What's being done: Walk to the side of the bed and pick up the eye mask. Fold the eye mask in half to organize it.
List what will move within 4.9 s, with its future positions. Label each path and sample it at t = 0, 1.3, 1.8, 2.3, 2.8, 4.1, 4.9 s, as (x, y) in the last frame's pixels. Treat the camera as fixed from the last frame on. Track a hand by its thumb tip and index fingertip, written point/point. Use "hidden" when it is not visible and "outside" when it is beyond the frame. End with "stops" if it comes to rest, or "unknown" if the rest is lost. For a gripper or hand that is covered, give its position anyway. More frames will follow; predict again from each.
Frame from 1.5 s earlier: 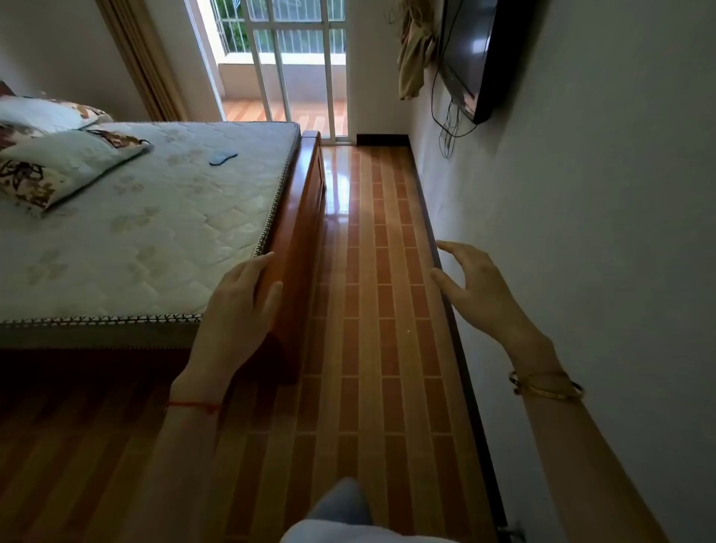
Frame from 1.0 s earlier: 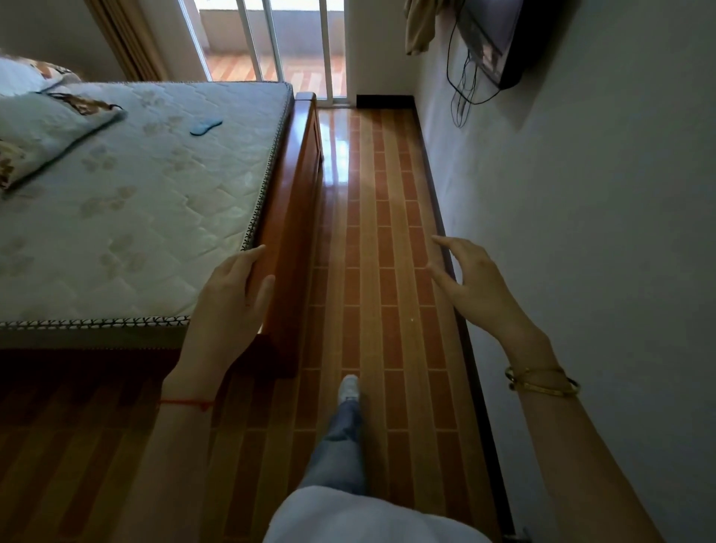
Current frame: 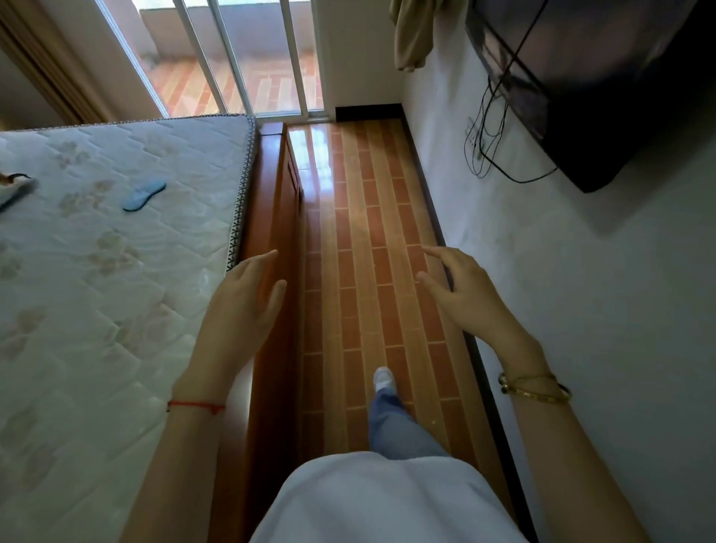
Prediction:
left hand: (281, 285)/(275, 252) (274, 36)/(268, 27) (237, 25)/(224, 22) (219, 31)/(202, 31) (213, 44)/(195, 47) (129, 138)/(115, 142) (150, 188)/(135, 190)
right hand: (418, 270)/(422, 243) (331, 27)/(329, 21) (279, 19)/(272, 16) (238, 22)/(226, 22) (223, 38)/(210, 39) (139, 120)/(135, 124) (151, 173)/(152, 174)

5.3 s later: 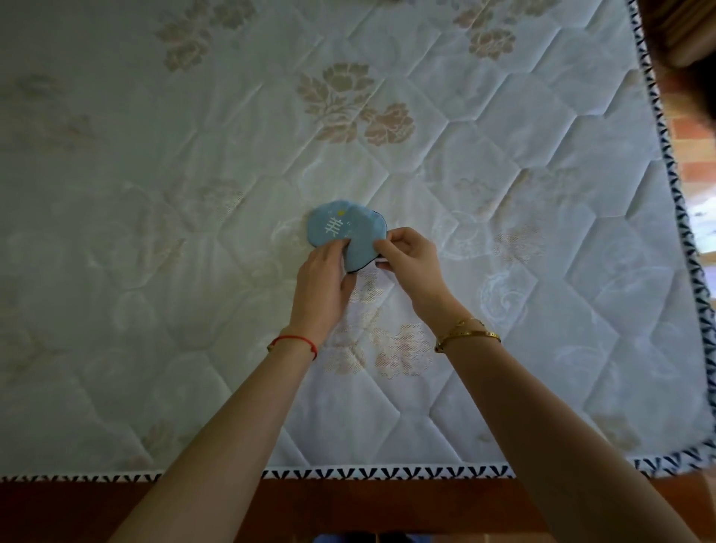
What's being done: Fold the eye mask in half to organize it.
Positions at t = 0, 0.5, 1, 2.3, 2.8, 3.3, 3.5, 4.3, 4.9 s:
light blue eye mask: (349, 232) (365, 291) (367, 358) (394, 357) (396, 356) (396, 356) (396, 356) (400, 365) (409, 508)
left hand: (354, 264)/(348, 241) (344, 321)/(358, 307) (330, 401)/(331, 382) (366, 393)/(379, 353) (375, 373)/(369, 327) (379, 379)/(368, 357) (383, 381)/(373, 355) (382, 416)/(372, 371) outside
right hand: (377, 242)/(378, 244) (413, 316)/(416, 315) (408, 377)/(420, 355) (420, 359)/(422, 355) (414, 371)/(417, 335) (415, 383)/(427, 353) (416, 382)/(426, 354) (434, 392)/(436, 366) outside/(469, 540)

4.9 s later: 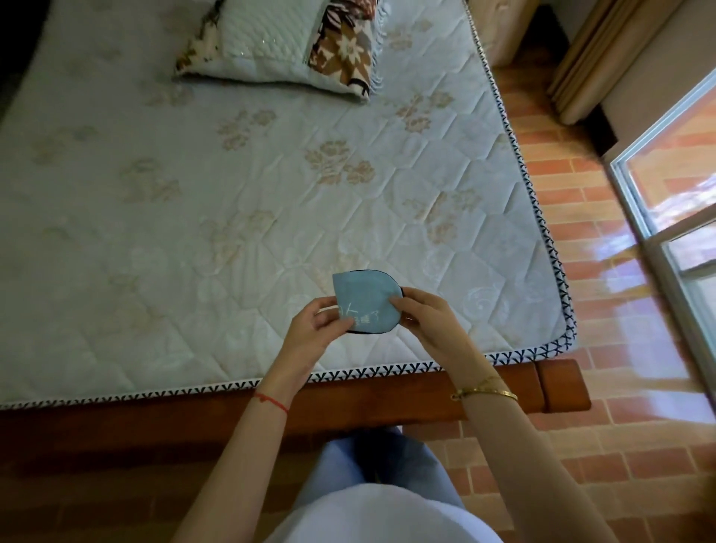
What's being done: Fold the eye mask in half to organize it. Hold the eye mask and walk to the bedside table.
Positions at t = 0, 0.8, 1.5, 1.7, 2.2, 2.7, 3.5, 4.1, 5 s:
light blue eye mask: (367, 301) (388, 355) (479, 420) (532, 459) outside outside outside outside outside
left hand: (353, 319)/(346, 302) (367, 374)/(358, 344) (453, 433)/(454, 385) (509, 470)/(510, 419) outside outside outside outside outside
right hand: (391, 301)/(385, 294) (421, 349)/(410, 343) (517, 432)/(506, 417) (569, 477)/(558, 458) outside outside outside outside outside

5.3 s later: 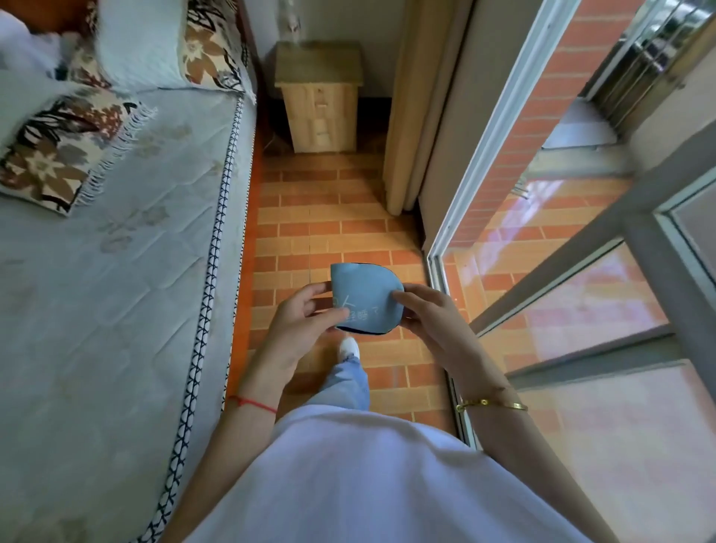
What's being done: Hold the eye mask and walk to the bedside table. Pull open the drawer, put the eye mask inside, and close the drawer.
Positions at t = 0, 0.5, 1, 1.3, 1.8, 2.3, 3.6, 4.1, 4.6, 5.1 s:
light blue eye mask: (367, 298) (332, 154) (320, 99) (311, 46) outside outside (318, 62) (320, 97) (322, 102) (328, 106)
left hand: (348, 312)/(332, 284) (316, 158)/(306, 147) (307, 100)/(295, 97) (300, 48)/(290, 45) outside/(290, 3) outside (312, 64)/(311, 61) (314, 99)/(313, 92) (313, 100)/(314, 100) (318, 105)/(322, 108)
right hand: (393, 293)/(385, 290) (354, 149)/(348, 153) (337, 94)/(332, 95) (325, 40)/(321, 40) outside outside (327, 61)/(324, 59) (327, 97)/(327, 97) (329, 102)/(327, 101) (335, 106)/(334, 104)

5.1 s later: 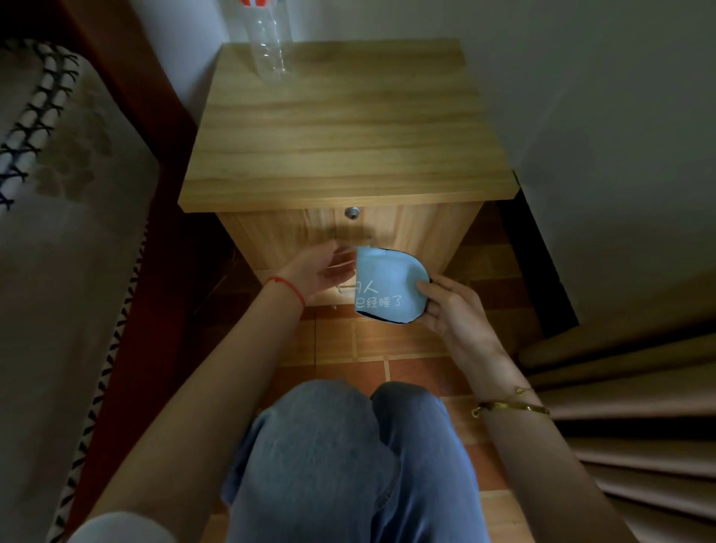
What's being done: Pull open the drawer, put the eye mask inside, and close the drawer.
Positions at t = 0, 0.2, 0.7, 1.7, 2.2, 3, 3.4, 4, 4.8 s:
light blue eye mask: (390, 284) (394, 284) (395, 328) (371, 344) (349, 246) (347, 251) (348, 256) (352, 264) (352, 264)
wooden drawer with lock and metal handle: (352, 240) (352, 241) (354, 284) (357, 314) stops
left hand: (346, 247)/(356, 249) (353, 247)/(357, 248) (352, 298)/(357, 301) (327, 291)/(345, 312) (330, 253)/(327, 249) (328, 268)/(331, 262) (330, 266)/(333, 263) (333, 264)/(333, 262) (314, 296)/(315, 291)
right hand: (417, 283)/(411, 277) (417, 284)/(410, 277) (418, 309)/(407, 299) (402, 311)/(396, 301) (373, 241)/(377, 235) (368, 259)/(370, 255) (371, 256)/(374, 250) (376, 253)/(375, 249) (391, 273)/(383, 287)

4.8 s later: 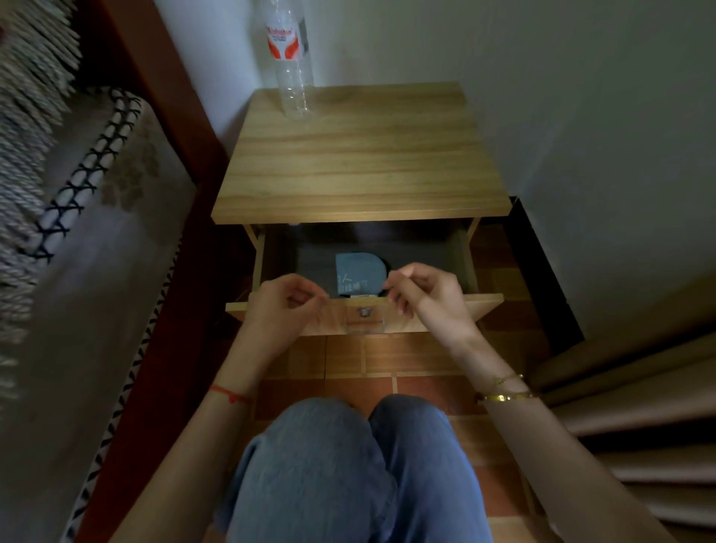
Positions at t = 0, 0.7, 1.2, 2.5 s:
wooden drawer with lock and metal handle: (365, 320) (364, 320) (360, 297) (360, 248)
left hand: (324, 295)/(326, 291) (323, 313)/(331, 311) (318, 285)/(326, 287) (332, 258)/(334, 247)
right hand: (393, 275)/(386, 288) (393, 311)/(382, 310) (387, 287)/(378, 284) (378, 257)/(378, 237)

